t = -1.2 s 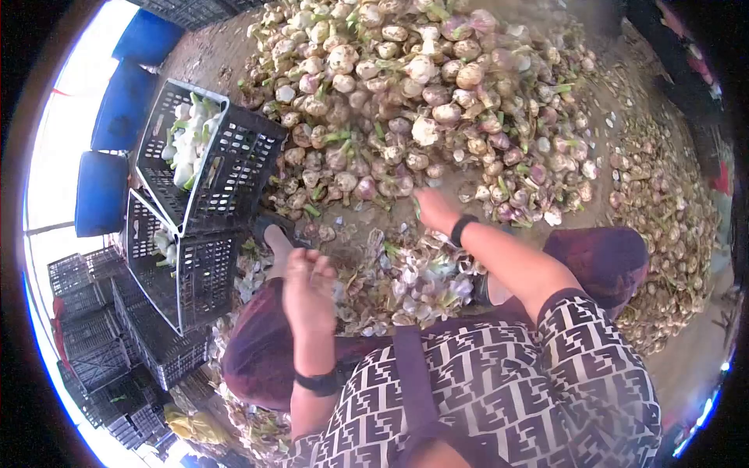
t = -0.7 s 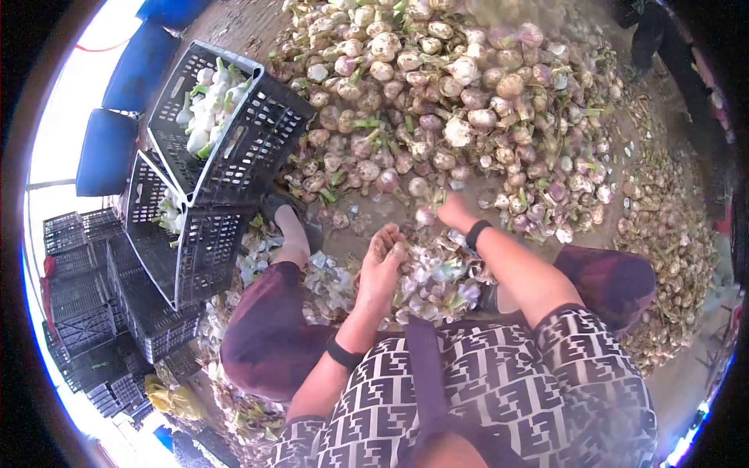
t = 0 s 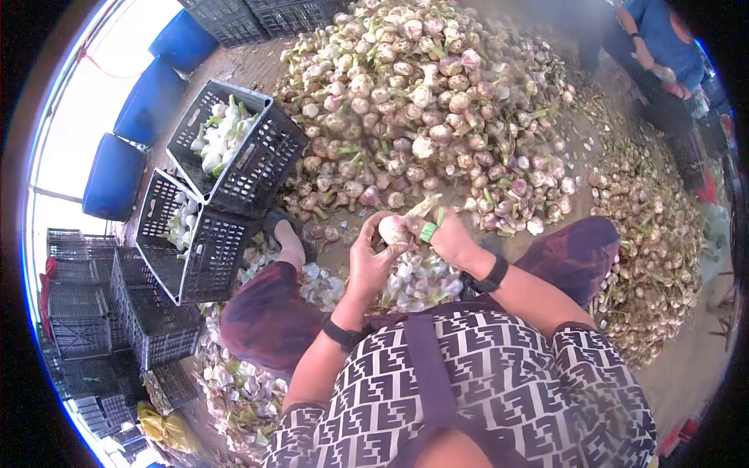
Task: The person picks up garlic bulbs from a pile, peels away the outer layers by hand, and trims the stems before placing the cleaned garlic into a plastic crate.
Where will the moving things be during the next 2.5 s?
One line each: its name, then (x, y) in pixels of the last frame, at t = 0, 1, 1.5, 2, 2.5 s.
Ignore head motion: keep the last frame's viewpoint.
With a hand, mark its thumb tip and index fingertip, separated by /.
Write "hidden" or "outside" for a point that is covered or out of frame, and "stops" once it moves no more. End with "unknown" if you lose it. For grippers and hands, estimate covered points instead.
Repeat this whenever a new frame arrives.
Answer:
small green-handled knife: (431, 229) (446, 224) (437, 226) (435, 229) (470, 198)
left hand: (407, 243)/(391, 215) (378, 215)/(388, 213) (387, 223)/(386, 211) (390, 220)/(398, 212) (382, 235)/(399, 219)
right hand: (406, 222)/(406, 224) (424, 214)/(421, 213) (420, 215)/(418, 208) (425, 220)/(422, 199) (454, 188)/(450, 181)

